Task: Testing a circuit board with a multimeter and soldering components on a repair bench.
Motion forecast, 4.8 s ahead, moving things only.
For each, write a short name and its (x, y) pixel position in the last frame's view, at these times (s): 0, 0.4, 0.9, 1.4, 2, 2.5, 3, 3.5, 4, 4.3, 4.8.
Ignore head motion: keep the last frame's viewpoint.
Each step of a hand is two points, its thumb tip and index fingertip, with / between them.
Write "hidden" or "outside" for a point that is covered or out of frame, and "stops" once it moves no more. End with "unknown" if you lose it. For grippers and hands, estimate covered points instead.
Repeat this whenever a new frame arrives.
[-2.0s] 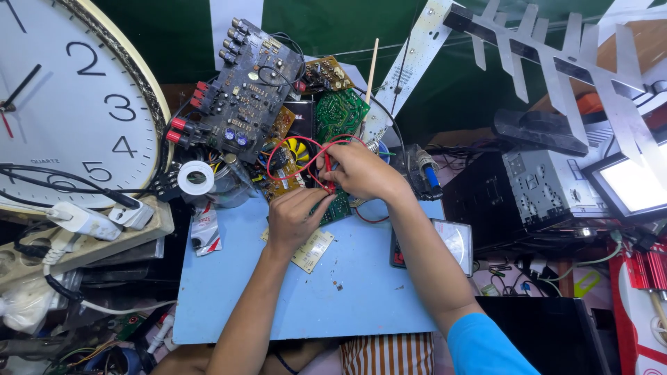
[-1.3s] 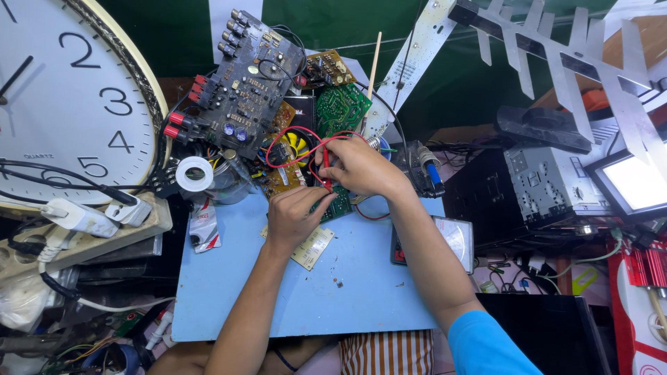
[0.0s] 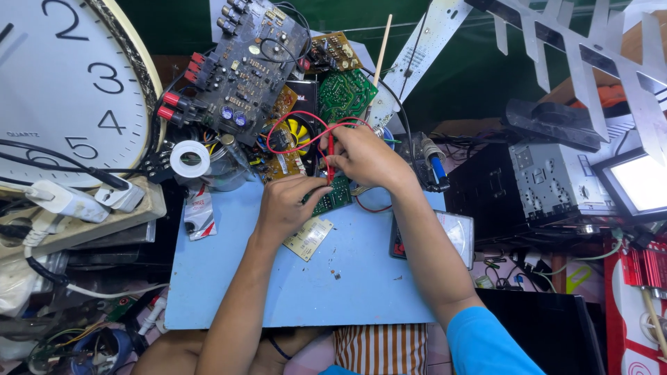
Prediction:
right hand: (328, 161)/(331, 140) (324, 166)/(329, 146) (321, 169)/(326, 153) (322, 168)/(327, 156) stops

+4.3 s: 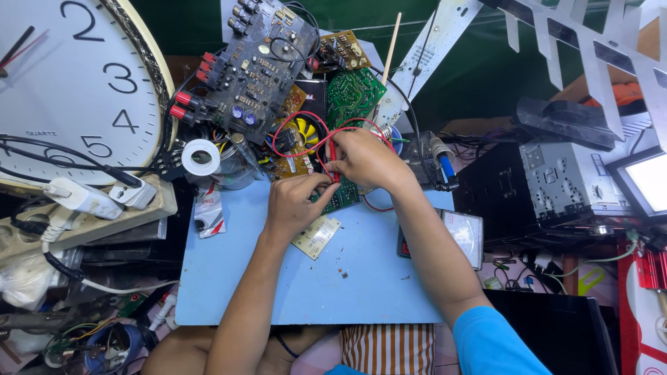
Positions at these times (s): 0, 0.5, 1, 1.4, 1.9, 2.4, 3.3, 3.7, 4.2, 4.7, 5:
red multimeter probe with thick red lead: (333, 155) (334, 155) (333, 154) (334, 154) (335, 154) (335, 154) (334, 155) (330, 149) (355, 138) (314, 181) (310, 184)
multimeter probe with thin red lead: hidden hidden hidden (327, 177) (327, 175) (328, 175) (326, 174) (316, 158) hidden hidden hidden
left hand: (334, 183)/(331, 185) (333, 183)/(332, 185) (333, 184)/(332, 185) (333, 183)/(330, 184) (333, 183)/(330, 184) (333, 184)/(330, 184) (334, 183)/(329, 183) (320, 164)/(322, 160) (365, 211)/(364, 207) (440, 267)/(461, 215) (444, 266)/(462, 217)
right hand: (329, 168)/(338, 156) (329, 169)/(338, 158) (329, 167)/(338, 157) (330, 168)/(336, 156) (330, 167)/(336, 152) (328, 172)/(338, 154) (328, 168)/(337, 151) (325, 156)/(324, 153) (349, 145)/(356, 149) (320, 191)/(324, 194) (319, 196)/(321, 199)

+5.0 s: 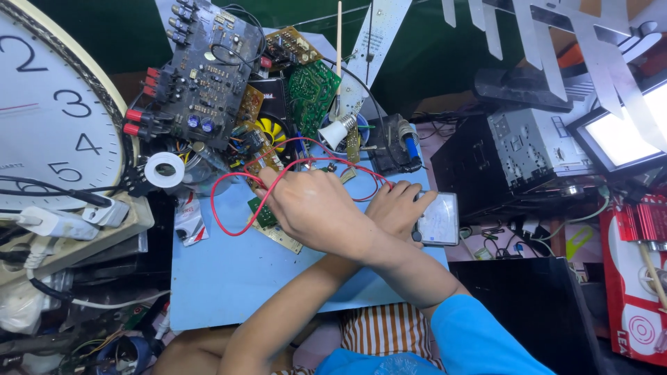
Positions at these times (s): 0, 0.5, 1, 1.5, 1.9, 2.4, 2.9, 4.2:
red multimeter probe with thick red lead: (258, 181) (255, 194) (256, 192) (267, 193) (256, 204) (291, 151) (321, 124) (306, 118)
long green circuit board with ribbon cable: (263, 211) (263, 211) (263, 211) (263, 211) (263, 211) (263, 211) (270, 203) (266, 193)
analog multimeter: (424, 218) (405, 201) (410, 203) (431, 222) (429, 225) (416, 223) (404, 225) (404, 225)
left hand: (421, 243)/(432, 194) (411, 222)/(396, 184) (413, 225)/(402, 187) (425, 252)/(429, 206) (417, 249)/(429, 208) (412, 228)/(415, 206) (341, 192)/(342, 181) (263, 143)/(249, 142)
right hand: (268, 191)/(273, 194) (260, 206)/(268, 205) (264, 200)/(270, 204) (271, 205)/(280, 204) (260, 218)/(273, 216) (291, 163)/(303, 161) (316, 128)/(318, 125) (290, 120)/(285, 113)

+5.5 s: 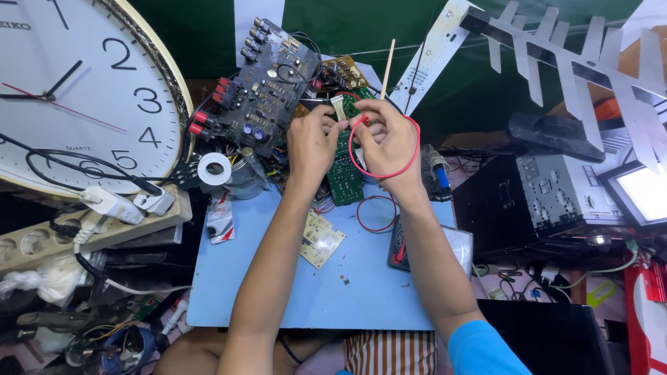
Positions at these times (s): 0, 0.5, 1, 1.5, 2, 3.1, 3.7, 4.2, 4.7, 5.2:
red multimeter probe with thick red lead: (364, 122) (374, 114) (360, 128) (350, 123) (353, 121) (340, 122) stops
multimeter probe with thin red lead: hidden hidden (345, 126) (326, 120) (327, 148) (324, 152) (317, 158) stops
left hand: (344, 123)/(334, 113) (335, 128)/(325, 117) (334, 146)/(340, 121) (319, 135)/(320, 114) (322, 146)/(327, 144) (324, 153)/(322, 154) (329, 151)/(324, 153) (325, 150)/(321, 154) stops
right hand: (359, 125)/(355, 107) (365, 106)/(374, 99) (347, 124)/(353, 119) (353, 118)/(350, 107) (353, 112)/(352, 108) (342, 117)/(336, 124) (334, 122)/(330, 125) stops

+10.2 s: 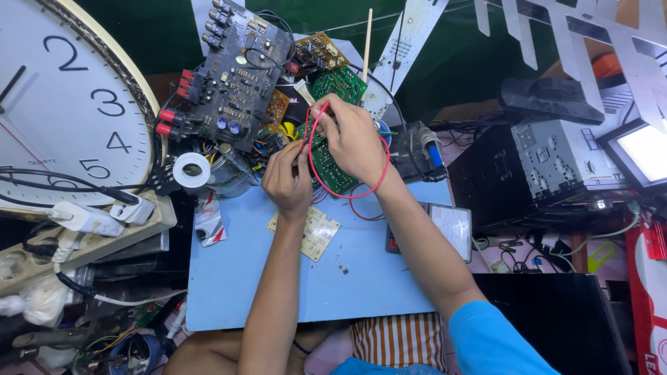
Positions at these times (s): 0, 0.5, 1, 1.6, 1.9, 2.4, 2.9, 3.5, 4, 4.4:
red multimeter probe with thick red lead: (322, 110) (319, 113) (317, 117) (323, 118) (324, 117) (324, 120) (324, 121) (315, 135) (325, 124) (336, 129)
multimeter probe with thin red lead: (300, 152) (300, 152) (299, 152) (299, 152) (301, 152) (303, 152) (304, 152) (305, 156) (305, 154) (316, 156)
left hand: (305, 141)/(303, 145) (303, 142)/(302, 145) (305, 143)/(302, 145) (310, 143)/(302, 148) (309, 142)/(304, 148) (312, 141)/(306, 149) (315, 142)/(307, 150) (317, 145)/(310, 148) (318, 148)/(312, 152) (332, 157)/(320, 159)
right hand: (317, 110)/(314, 116) (314, 112)/(311, 117) (313, 118)/(306, 120) (318, 115)/(310, 118) (320, 115)/(310, 117) (322, 117)/(312, 119) (321, 122)/(312, 122) (317, 137)/(310, 132) (324, 125)/(317, 122) (323, 123)/(323, 123)

